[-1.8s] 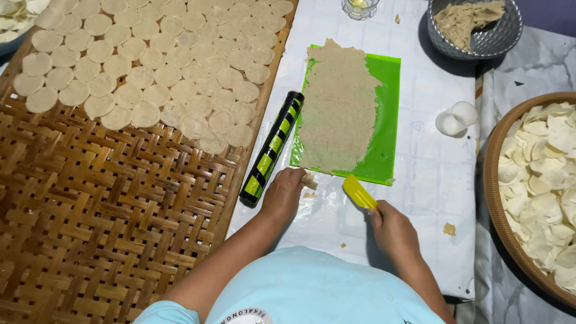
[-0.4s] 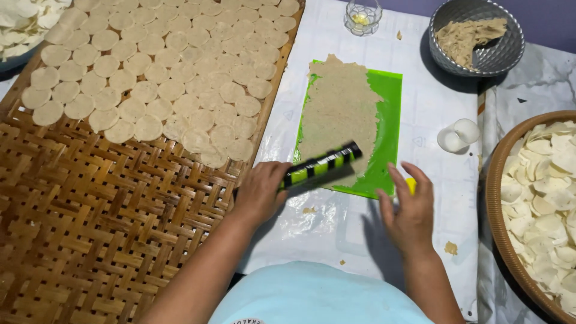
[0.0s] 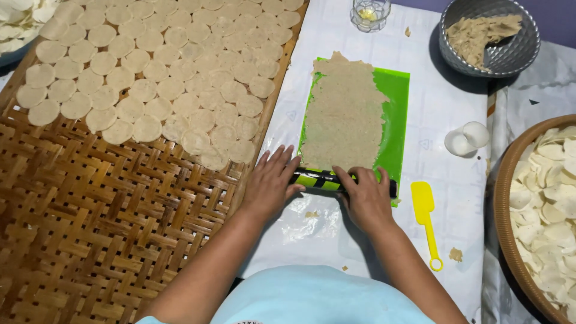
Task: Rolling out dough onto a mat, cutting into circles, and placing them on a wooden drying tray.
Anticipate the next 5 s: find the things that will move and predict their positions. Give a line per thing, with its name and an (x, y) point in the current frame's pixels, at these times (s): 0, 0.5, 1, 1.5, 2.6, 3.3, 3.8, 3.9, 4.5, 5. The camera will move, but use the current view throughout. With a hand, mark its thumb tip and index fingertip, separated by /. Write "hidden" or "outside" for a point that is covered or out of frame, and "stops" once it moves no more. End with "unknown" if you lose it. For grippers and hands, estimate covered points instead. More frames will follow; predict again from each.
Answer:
green and black striped rolling pin: (331, 182) (327, 154) (324, 179) (322, 162) (326, 144) (324, 160) (332, 169) (328, 174) (331, 189) (344, 171)
left hand: (303, 186)/(300, 157) (296, 119)/(293, 103) (288, 152)/(286, 135) (290, 136)/(288, 118) (301, 113)/(294, 96) (292, 149)/(290, 130) (305, 140)/(303, 120) (303, 150)/(300, 129) (287, 186)/(297, 166) (320, 167)/(316, 144)
right hand: (340, 196)/(336, 168) (339, 130)/(347, 115) (326, 178)/(345, 152) (329, 150)/(344, 127) (337, 126)/(349, 111) (328, 166)/(345, 140) (353, 151)/(363, 135) (348, 164)/(360, 143) (361, 211)/(361, 187) (411, 145)/(409, 137)

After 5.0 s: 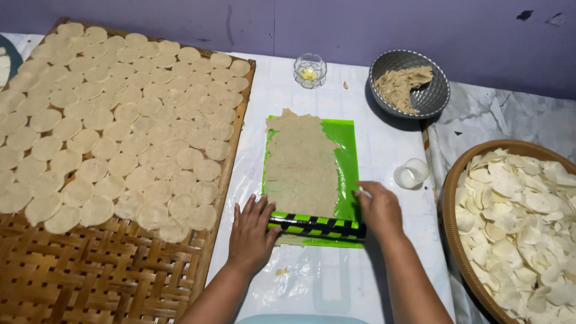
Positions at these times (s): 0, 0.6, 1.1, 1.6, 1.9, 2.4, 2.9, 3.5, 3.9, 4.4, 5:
green and black striped rolling pin: (304, 226) (307, 234) (308, 235) (307, 242) (307, 239) (310, 236) (309, 233) (311, 223) stops
handful-sized lump of beige dough: hidden hidden hidden hidden (398, 66) (402, 75) (403, 82) (354, 108) (385, 100) (436, 92) (383, 170)
left hand: (280, 227)/(273, 204) (277, 229)/(274, 209) (277, 229)/(274, 210) (277, 241)/(272, 220) (278, 237)/(273, 217) (276, 231)/(273, 212) (278, 230)/(275, 208) (349, 146)/(341, 98) (376, 113)/(371, 107) (392, 77)/(380, 67) (332, 182)/(330, 164)
right hand: (361, 193)/(358, 185) (386, 96)/(400, 98) (399, 81)/(402, 97) (382, 80)/(395, 78) (384, 87)/(402, 72) (412, 76)/(405, 77) (403, 95)/(410, 89) (353, 112)/(357, 105) (396, 100)/(395, 104) (461, 100)/(443, 98) (371, 177)/(380, 174)

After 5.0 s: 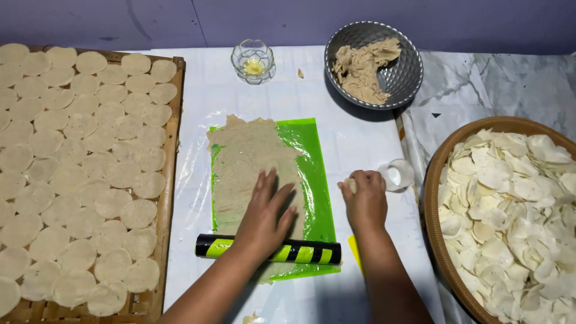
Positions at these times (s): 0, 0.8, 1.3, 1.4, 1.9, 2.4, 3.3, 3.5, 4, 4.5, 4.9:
green and black striped rolling pin: (275, 250) (272, 243) (230, 231) (233, 233) (266, 235) (313, 226) (316, 242) (313, 232) (311, 245) (312, 220) (313, 249)
handful-sized lump of beige dough: (353, 185) (396, 248) (344, 232) (329, 227) (312, 239) stops
left hand: (296, 210)/(292, 186) (269, 261)/(264, 234) (240, 261)/(211, 244) (243, 261)/(214, 244) (270, 263)/(253, 233) (298, 219)/(286, 219) (296, 229)/(289, 231) (291, 215)/(285, 213) (291, 234)/(286, 205) (284, 197)/(276, 168) (292, 246)/(282, 217)
right hand: (342, 185)/(352, 181) (379, 231)/(384, 230) (340, 240)/(350, 202) (322, 233)/(336, 204) (344, 215)/(346, 204) (338, 209)/(347, 218) (344, 223)/(349, 232) (337, 210)/(347, 211) (335, 225)/(342, 202) (331, 187)/(341, 164) (337, 233)/(344, 209)

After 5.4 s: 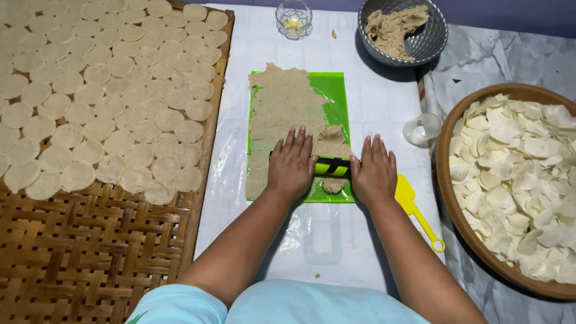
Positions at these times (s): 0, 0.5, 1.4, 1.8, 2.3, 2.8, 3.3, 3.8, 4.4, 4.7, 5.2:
green and black striped rolling pin: (329, 167) (322, 137) (351, 133) (374, 138) (331, 162) (325, 154) (323, 157) (322, 148) (321, 165) (321, 163) (317, 135)
left hand: (316, 158)/(310, 134) (300, 104)/(291, 85) (331, 193)/(332, 172) (330, 166)/(331, 159) (308, 143)/(309, 121) (297, 124)/(294, 108) (296, 133)/(293, 115) (295, 115)/(290, 99) (302, 151)/(295, 133) (300, 173)/(297, 148) (301, 136)/(295, 115)
right hand: (352, 154)/(367, 138) (341, 100)/(351, 83) (364, 164)/(377, 147) (384, 172)/(399, 159) (357, 179)/(361, 155) (347, 131)/(351, 124) (346, 131)/(351, 123) (344, 115)/(352, 103) (342, 149)/(346, 132) (345, 177)/(344, 149) (335, 129)/(350, 113)

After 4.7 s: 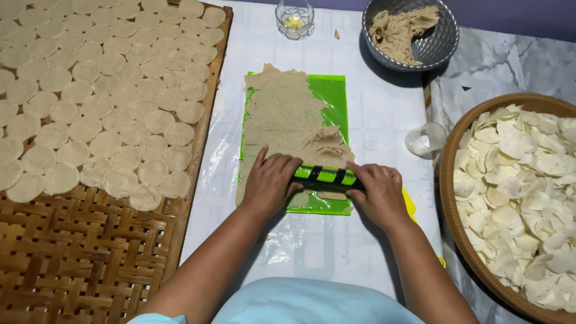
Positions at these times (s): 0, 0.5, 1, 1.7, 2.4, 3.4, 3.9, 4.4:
green and black striped rolling pin: (324, 176) (321, 148) (322, 145) (327, 149) (327, 173) (320, 217) (318, 184) (315, 185)
left hand: (302, 187)/(300, 160) (304, 148)/(299, 126) (303, 136)/(297, 118) (296, 129)/(292, 108) (298, 134)/(285, 111) (292, 217)/(285, 193) (287, 155)/(280, 137) (284, 159)/(284, 137)
right hand: (349, 192)/(349, 163) (341, 142)/(357, 125) (343, 139)/(362, 120) (357, 128)/(362, 118) (358, 134)/(364, 119) (349, 211)/(361, 185) (345, 158)/(351, 140) (341, 162)/(342, 144)

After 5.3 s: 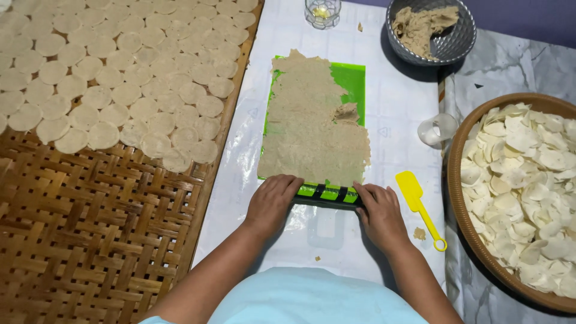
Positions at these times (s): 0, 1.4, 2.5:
green and black striped rolling pin: (326, 193) (323, 118) (331, 156)
left hand: (293, 194)/(303, 176) (299, 84)/(292, 65) (315, 125)/(308, 112)
right hand: (357, 209)/(357, 180) (337, 86)/(354, 66) (352, 128)/(359, 118)

